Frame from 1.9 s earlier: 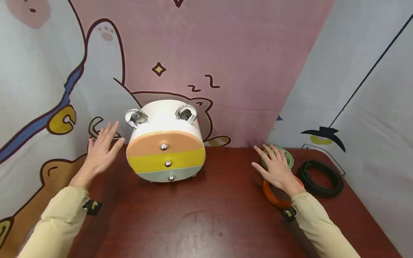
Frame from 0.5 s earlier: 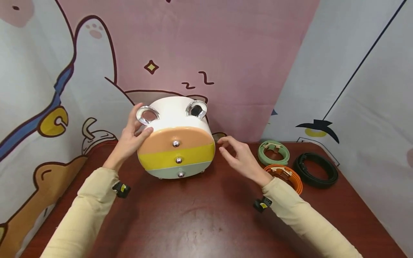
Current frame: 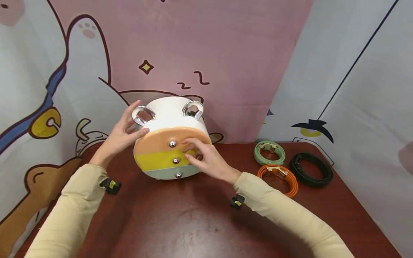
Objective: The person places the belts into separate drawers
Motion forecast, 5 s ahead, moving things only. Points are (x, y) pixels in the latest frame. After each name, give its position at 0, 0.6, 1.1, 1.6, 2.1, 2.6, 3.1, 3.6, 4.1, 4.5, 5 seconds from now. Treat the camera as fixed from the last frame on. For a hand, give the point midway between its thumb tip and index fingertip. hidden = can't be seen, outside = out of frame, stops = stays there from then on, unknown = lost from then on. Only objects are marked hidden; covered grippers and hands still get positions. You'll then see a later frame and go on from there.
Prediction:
peach drawer: (172, 140) (172, 140) (171, 141) (171, 144) (172, 147) (172, 150) (172, 154) (174, 158) stops
right hand: (187, 151) (176, 146) (175, 148) (176, 152) (174, 158) (175, 163) (177, 171) (179, 180) (183, 186) (191, 181) (210, 164)

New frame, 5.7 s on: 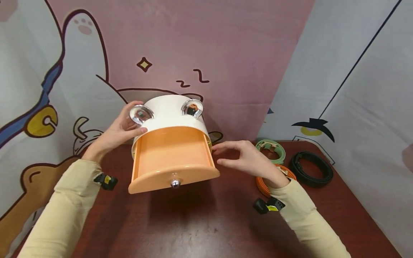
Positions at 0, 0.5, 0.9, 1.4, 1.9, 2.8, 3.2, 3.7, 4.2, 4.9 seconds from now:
coiled green belt: (270, 152) (270, 152) (270, 152) (270, 152) (267, 152) (262, 153) (256, 153) (255, 153) (254, 148) (250, 145)
right hand: (219, 157) (224, 159) (233, 158) (250, 149) (270, 141) (277, 146) (273, 148) (272, 145) (272, 141) (269, 138)

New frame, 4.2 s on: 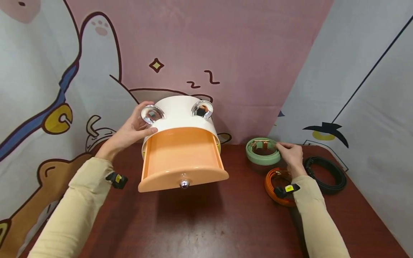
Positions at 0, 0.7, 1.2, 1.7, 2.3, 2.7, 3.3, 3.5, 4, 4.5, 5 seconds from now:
coiled green belt: (263, 151) (260, 148) (257, 146) (253, 145) (250, 143) (247, 145) (234, 148) (229, 149) (214, 148) (200, 148) (189, 150)
right hand: (282, 144) (279, 141) (276, 138) (271, 136) (268, 131) (264, 133) (250, 134) (245, 135) (231, 136) (219, 137) (208, 136)

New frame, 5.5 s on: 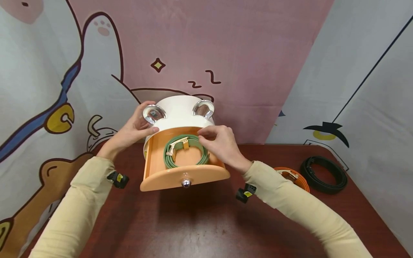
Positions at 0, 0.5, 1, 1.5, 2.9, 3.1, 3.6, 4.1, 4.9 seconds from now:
peach drawer: (184, 165) (184, 165) (184, 165) (184, 165) (183, 165) (183, 165) (182, 163) (182, 160) (181, 155)
right hand: (203, 136) (206, 135) (205, 142) (202, 159) (189, 189) (188, 188) (185, 183) (184, 176) (183, 169)

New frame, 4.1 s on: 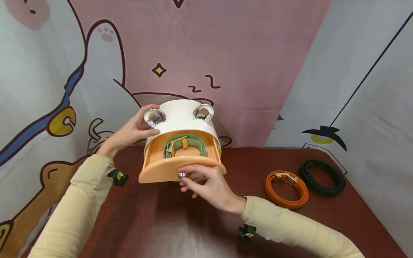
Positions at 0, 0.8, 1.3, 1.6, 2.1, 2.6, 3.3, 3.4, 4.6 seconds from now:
peach drawer: (182, 161) (182, 157) (181, 155) (180, 153) (181, 150) (181, 148) (181, 144) stops
right hand: (184, 178) (183, 171) (183, 166) (183, 162) (183, 158) (183, 154) (184, 149) (184, 148) (183, 154)

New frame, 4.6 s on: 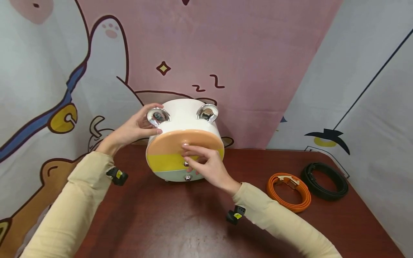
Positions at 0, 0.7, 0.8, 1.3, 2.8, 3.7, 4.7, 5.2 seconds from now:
yellow drawer: (183, 161) (183, 161) (183, 161) (186, 160) (186, 163) (187, 167) (188, 171) (188, 173)
right hand: (187, 154) (190, 164) (192, 165) (192, 171) (188, 169) (190, 176) (190, 185) (191, 188)

